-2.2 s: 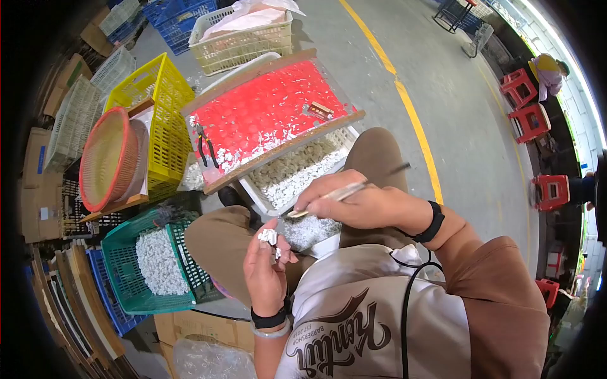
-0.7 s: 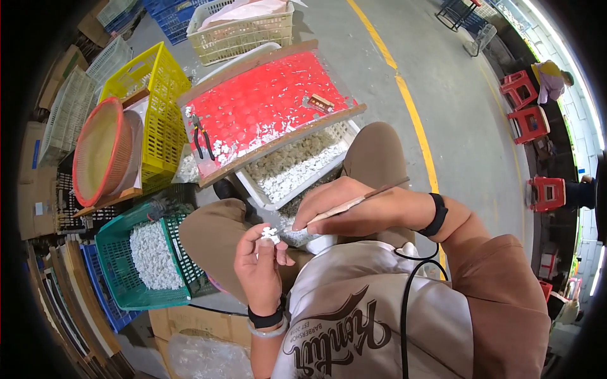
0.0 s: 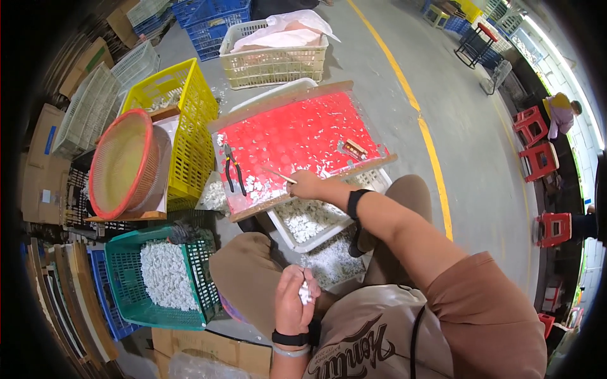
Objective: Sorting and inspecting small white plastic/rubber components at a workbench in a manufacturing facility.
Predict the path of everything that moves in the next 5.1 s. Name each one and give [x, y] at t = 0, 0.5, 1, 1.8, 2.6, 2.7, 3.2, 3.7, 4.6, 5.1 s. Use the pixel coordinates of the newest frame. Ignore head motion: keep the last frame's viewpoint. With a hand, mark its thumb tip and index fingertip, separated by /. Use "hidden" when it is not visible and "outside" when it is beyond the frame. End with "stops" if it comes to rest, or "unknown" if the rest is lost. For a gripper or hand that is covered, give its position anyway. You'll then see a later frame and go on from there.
slim trimming knife with taped handle: [287, 179] [275, 187] [283, 200] [329, 229] [395, 284] [370, 279] [364, 244] [283, 182] [265, 185] [273, 171]
handful of small white plastic parts: [304, 292] [286, 274] [276, 265] [299, 280] [312, 292] [313, 296] [310, 301] [297, 284] [290, 271] [287, 274]
left hand: [297, 274]/[300, 278] [280, 257]/[286, 258] [287, 249]/[281, 240] [297, 282]/[301, 269] [313, 296]/[313, 285] [311, 299]/[311, 288] [299, 290]/[308, 284] [283, 271]/[292, 273] [280, 254]/[286, 264] [279, 256]/[285, 268]
right hand: [290, 188]/[292, 191] [284, 192]/[283, 188] [290, 215]/[285, 218] [325, 254]/[329, 262] [364, 301]/[354, 297] [361, 292]/[355, 287] [340, 259]/[332, 264] [284, 193]/[283, 192] [273, 189]/[266, 188] [271, 178]/[276, 182]

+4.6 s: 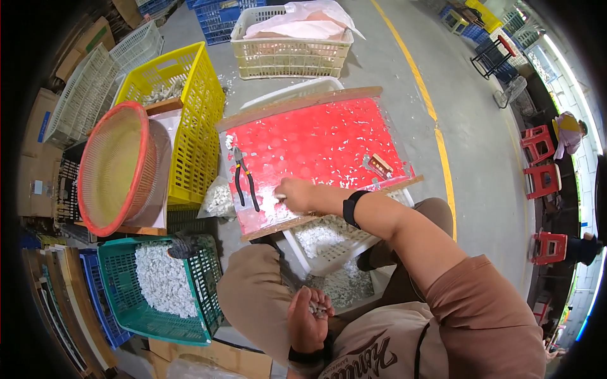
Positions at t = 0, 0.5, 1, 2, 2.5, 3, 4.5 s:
slim trimming knife with taped handle: [281, 196] [293, 184] [348, 276] [418, 326] [385, 324] [376, 313] [364, 316]
handful of small white plastic parts: [318, 309] [316, 314] [341, 315] [346, 333] [357, 332] [355, 331] [349, 330]
left hand: [306, 290]/[312, 301] [307, 295]/[314, 307] [335, 304]/[343, 292] [347, 336]/[344, 332] [351, 335]/[354, 320] [355, 336]/[352, 329] [348, 331]/[351, 325]
right hand: [290, 202]/[281, 199] [291, 193]/[295, 197] [348, 299]/[340, 294] [401, 333]/[393, 324] [378, 333]/[366, 332] [373, 330]/[369, 325] [363, 325]/[361, 319]

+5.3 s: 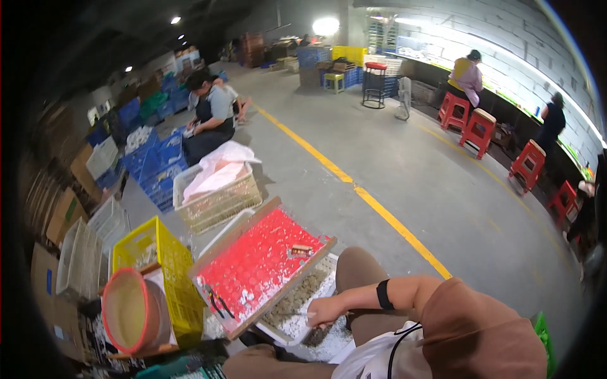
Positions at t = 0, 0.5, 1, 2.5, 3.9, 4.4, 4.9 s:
slim trimming knife with taped handle: [312, 316] [318, 305] [302, 287] [274, 307] [339, 320] [328, 333] [329, 327]
handful of small white plastic parts: hidden hidden hidden [274, 322] [290, 359] stops
left hand: outside outside outside [278, 334]/[267, 327] [290, 363]/[285, 355] [297, 357]/[290, 348] [282, 359]/[291, 347]
right hand: [310, 326]/[319, 327] [316, 313]/[323, 319] [300, 300]/[304, 303] [270, 312]/[273, 318] [325, 332]/[321, 329] [313, 346]/[311, 344] [322, 343]/[309, 341]

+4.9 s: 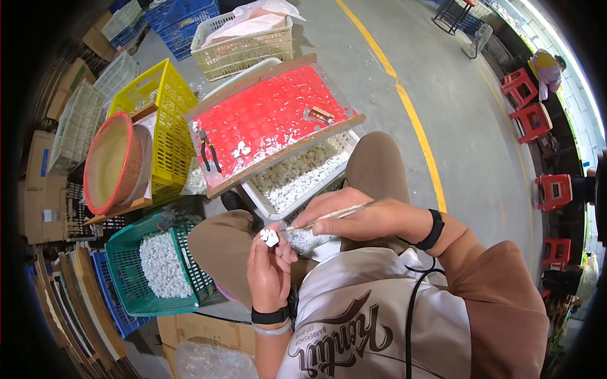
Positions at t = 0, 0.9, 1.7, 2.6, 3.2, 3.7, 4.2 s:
slim trimming knife with taped handle: [334, 215] [321, 202] [308, 210] [245, 144] [247, 167] [311, 155] [332, 192]
handful of small white plastic parts: [269, 237] [273, 240] [273, 244] [246, 227] [248, 214] [257, 222] [266, 237]
left hand: [259, 238]/[274, 225] [271, 243]/[273, 234] [262, 241]/[274, 237] [260, 220]/[257, 218] [236, 202]/[240, 194] [255, 223]/[259, 220] [262, 238]/[267, 230]
right hand: [319, 234]/[301, 224] [310, 212]/[307, 211] [318, 221]/[323, 217] [248, 149]/[250, 145] [246, 192]/[242, 183] [288, 165]/[277, 185] [313, 211]/[306, 208]

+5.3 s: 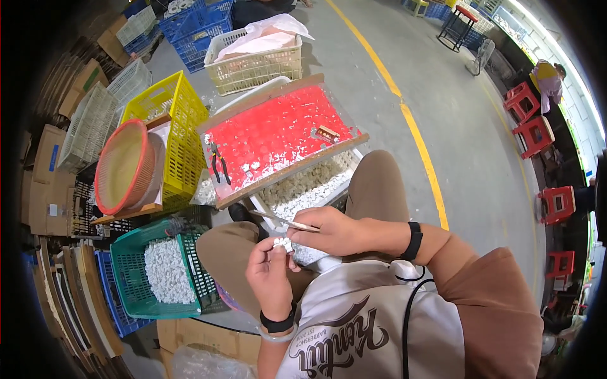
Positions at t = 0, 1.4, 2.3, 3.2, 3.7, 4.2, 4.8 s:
slim trimming knife with taped handle: [292, 224] [351, 222] [323, 206] [255, 164] [251, 178] [315, 171] [355, 218]
handful of small white plastic parts: [283, 244] [278, 244] [280, 249] [256, 239] [257, 234] [272, 228] [284, 244]
left hand: [278, 246]/[280, 240] [276, 245]/[277, 240] [271, 250]/[279, 244] [250, 229]/[255, 230] [247, 211]/[253, 207] [270, 232]/[269, 225] [280, 245]/[278, 240]
right hand: [297, 237]/[294, 236] [318, 246]/[306, 239] [302, 219]/[301, 224] [262, 166]/[260, 163] [261, 187]/[260, 187] [294, 184]/[288, 201] [321, 243]/[308, 236]

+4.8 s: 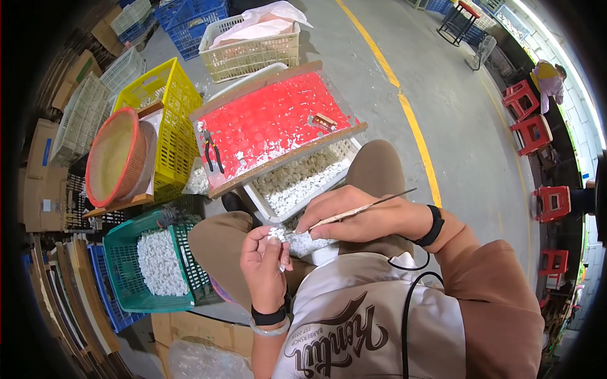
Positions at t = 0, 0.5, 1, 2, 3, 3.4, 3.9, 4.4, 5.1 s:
slim trimming knife with taped handle: [356, 210] [330, 197] [284, 212] [284, 159] [242, 154] [287, 146] [338, 206] [298, 194] [281, 205]
handful of small white plastic parts: [279, 237] [276, 239] [281, 239] [273, 249] [248, 221] [256, 212] [272, 236] stops
left hand: [275, 237]/[273, 233] [268, 240]/[273, 236] [272, 240]/[277, 233] [255, 230]/[271, 230] [243, 208]/[243, 202] [253, 214]/[256, 208] [265, 236]/[271, 233] [267, 239]/[269, 233] [280, 237]/[274, 232]
right hand: [319, 237]/[305, 228] [307, 213]/[301, 212] [292, 231]/[290, 230] [285, 174]/[286, 179] [243, 172]/[245, 167] [279, 173]/[276, 184] [306, 229]/[295, 223] [293, 213]/[290, 217] [283, 227]/[287, 231]

